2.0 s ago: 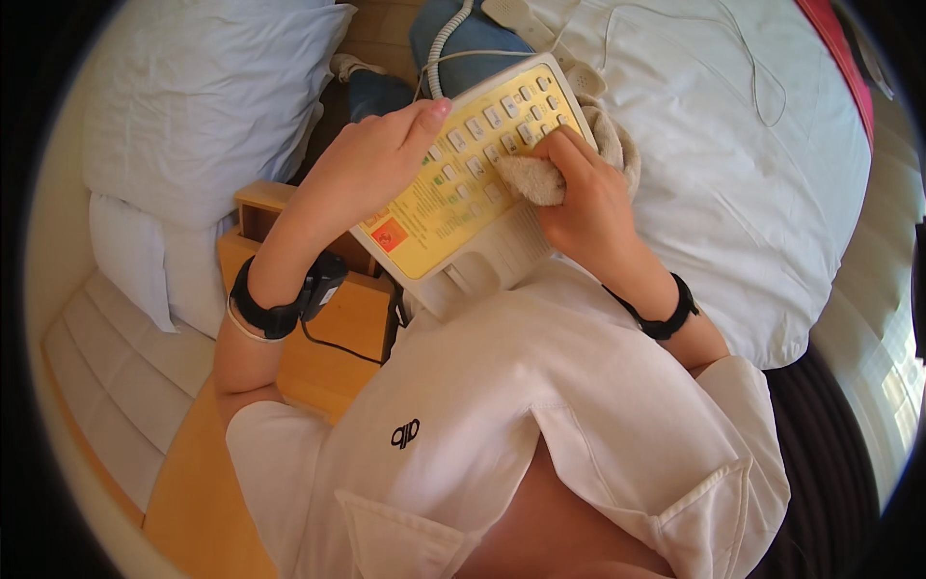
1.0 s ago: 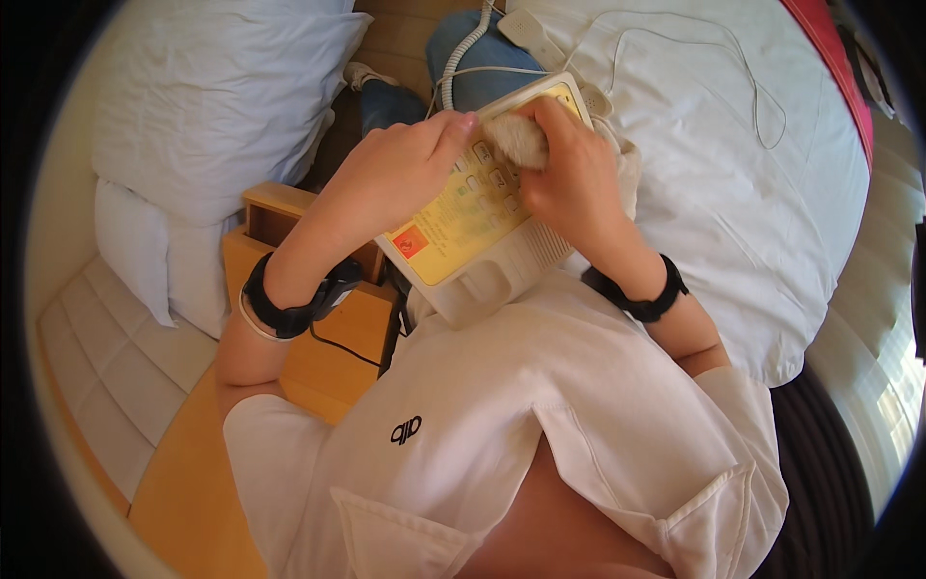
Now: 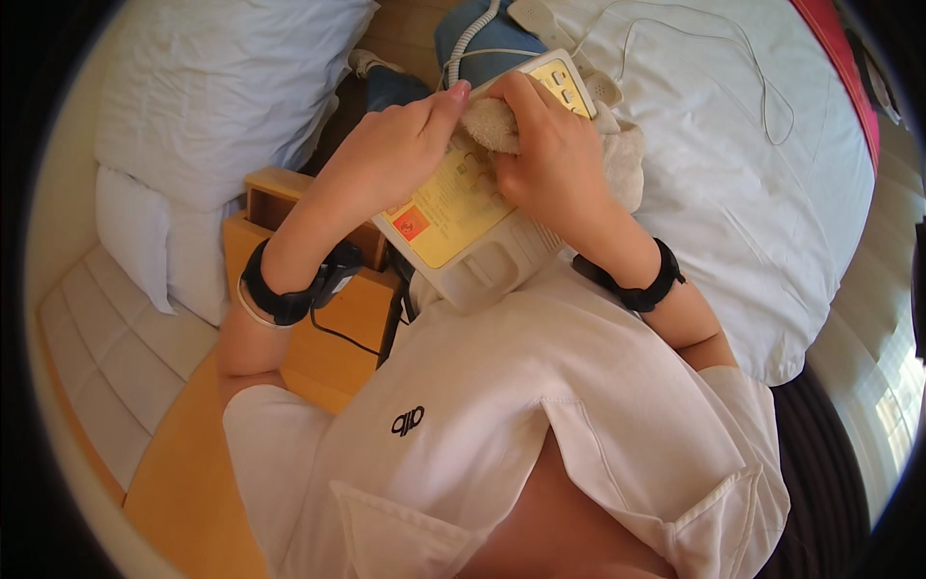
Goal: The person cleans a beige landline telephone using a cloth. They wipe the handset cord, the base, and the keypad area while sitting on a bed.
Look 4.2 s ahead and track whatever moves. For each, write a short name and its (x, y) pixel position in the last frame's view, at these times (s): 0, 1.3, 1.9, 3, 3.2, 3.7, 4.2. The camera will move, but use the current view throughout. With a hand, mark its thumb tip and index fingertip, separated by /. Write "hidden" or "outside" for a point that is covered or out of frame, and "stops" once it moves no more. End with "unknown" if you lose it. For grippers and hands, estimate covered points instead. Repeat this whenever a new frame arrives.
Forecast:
beige telephone base with yellow keypad: (477, 185) (500, 184) (502, 176) (517, 179) (516, 169) (509, 172) (515, 166)
beige cleaning cloth: (514, 127) (530, 169) (582, 219) (634, 197) (628, 238) (551, 184) (563, 190)
left hand: (463, 96)/(451, 110) (496, 81)/(483, 104) (482, 85)/(478, 106) (509, 122)/(494, 108) (499, 119)/(488, 103) (491, 99)/(479, 102) (491, 85)/(477, 117)
right hand: (513, 142)/(501, 101) (538, 175)/(499, 150) (591, 227)/(550, 207) (568, 274)/(553, 263) (622, 269)/(599, 237) (558, 201)/(539, 164) (553, 218)/(536, 180)

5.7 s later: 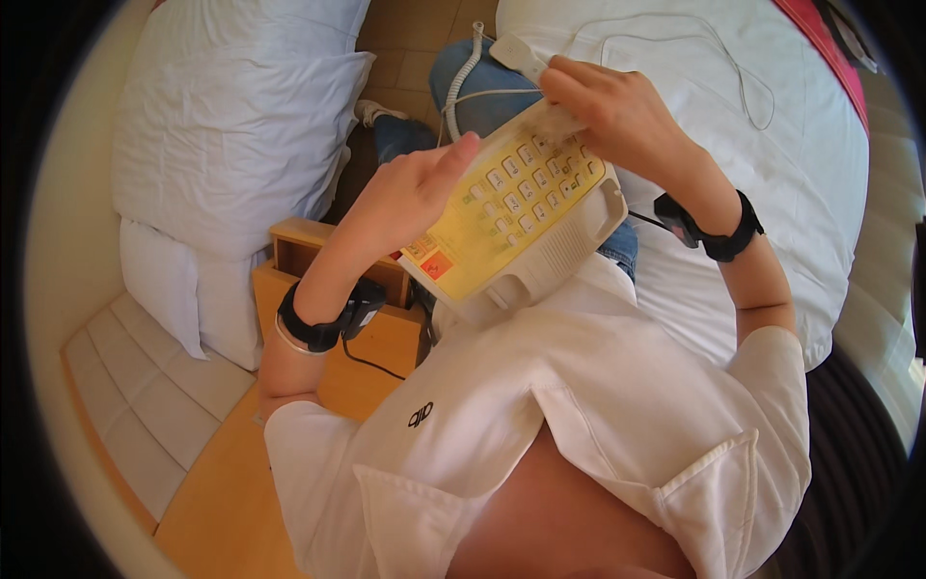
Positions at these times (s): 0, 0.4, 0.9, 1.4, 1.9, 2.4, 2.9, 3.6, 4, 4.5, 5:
beige telephone base with yellow keypad: (509, 211) (514, 212) (539, 196) (541, 205) (522, 220) (516, 233) (511, 227) (511, 244) (511, 255) (521, 255) (519, 256)
beige cleaning cloth: (564, 122) (572, 108) (694, 89) (628, 129) (614, 140) (572, 218) (525, 137) (563, 136) (569, 135) (552, 150) (653, 154)
left hand: (478, 142)/(469, 170) (505, 208)/(484, 154) (497, 203)/(486, 141) (493, 223)/(484, 153) (433, 301)/(401, 204) (485, 281)/(451, 197) (495, 280)/(450, 198) (491, 312)/(451, 229) (506, 306)/(470, 231) (522, 308)/(501, 232) (486, 318)/(470, 256)
right hand: (569, 134)/(552, 105) (582, 116)/(568, 90) (692, 62)/(688, 39) (599, 144)/(585, 113) (694, 172)/(642, 150) (528, 256)/(554, 198) (510, 229)/(530, 214) (572, 218)/(586, 197) (537, 263)/(539, 240) (564, 266)/(578, 241) (754, 158)/(713, 158)

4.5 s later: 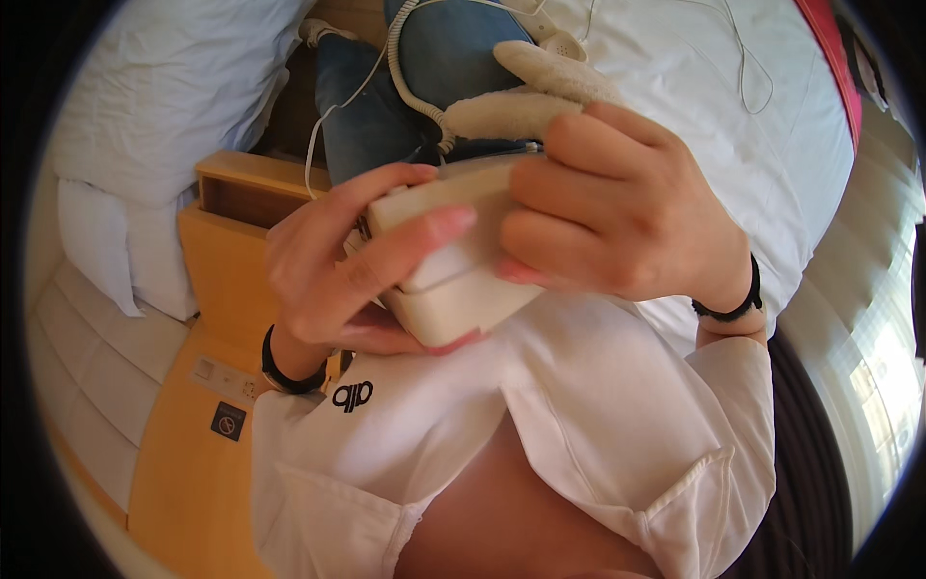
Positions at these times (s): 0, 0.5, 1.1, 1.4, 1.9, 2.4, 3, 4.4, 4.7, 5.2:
beige telephone base with yellow keypad: (485, 239) (481, 237) (475, 256) (480, 255) (475, 249) (479, 255) (512, 239) (478, 276) (488, 274) (506, 247)
beige cleaning cloth: (543, 101) (680, 140) (601, 191) (581, 208) (572, 170) (565, 166) (628, 145) (587, 232) (589, 238) (611, 153)
left hand: (479, 300)/(463, 213) (433, 309)/(416, 239) (445, 330)/(435, 274) (465, 337)/(462, 275) (473, 333)/(436, 245) (486, 329)/(467, 247) (477, 325)/(452, 242) (489, 325)/(480, 253) (503, 329)/(491, 246) (495, 321)/(471, 213)
right hand: (535, 250)/(562, 227) (813, 202)/(748, 166) (614, 233)/(606, 236) (597, 245)/(600, 247) (588, 264)/(598, 261) (570, 278)/(568, 278) (674, 198)/(663, 190) (611, 272)/(605, 275) (593, 271)/(594, 281) (622, 226)/(623, 209)

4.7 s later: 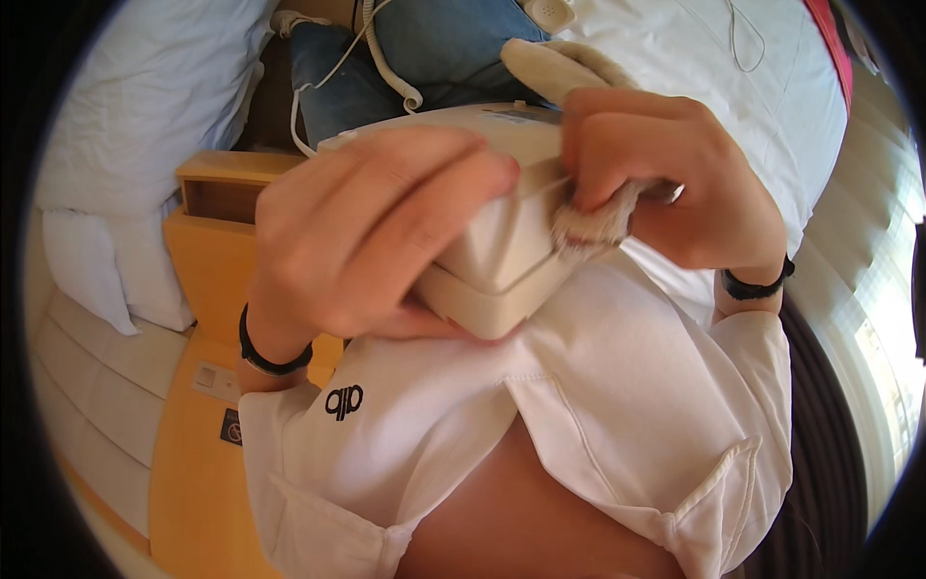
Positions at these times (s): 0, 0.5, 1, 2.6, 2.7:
beige telephone base with yellow keypad: (485, 210) (503, 179) (547, 156) outside outside
beige cleaning cloth: (593, 166) (604, 92) (695, 109) outside outside
left hand: (507, 276)/(485, 173) (497, 268)/(460, 139) (527, 244)/(506, 107) (536, 56)/outside (531, 51)/outside
right hand: (602, 207)/(606, 211) (623, 168)/(624, 148) (694, 168)/(686, 107) (669, 14)/outside (644, 10)/outside

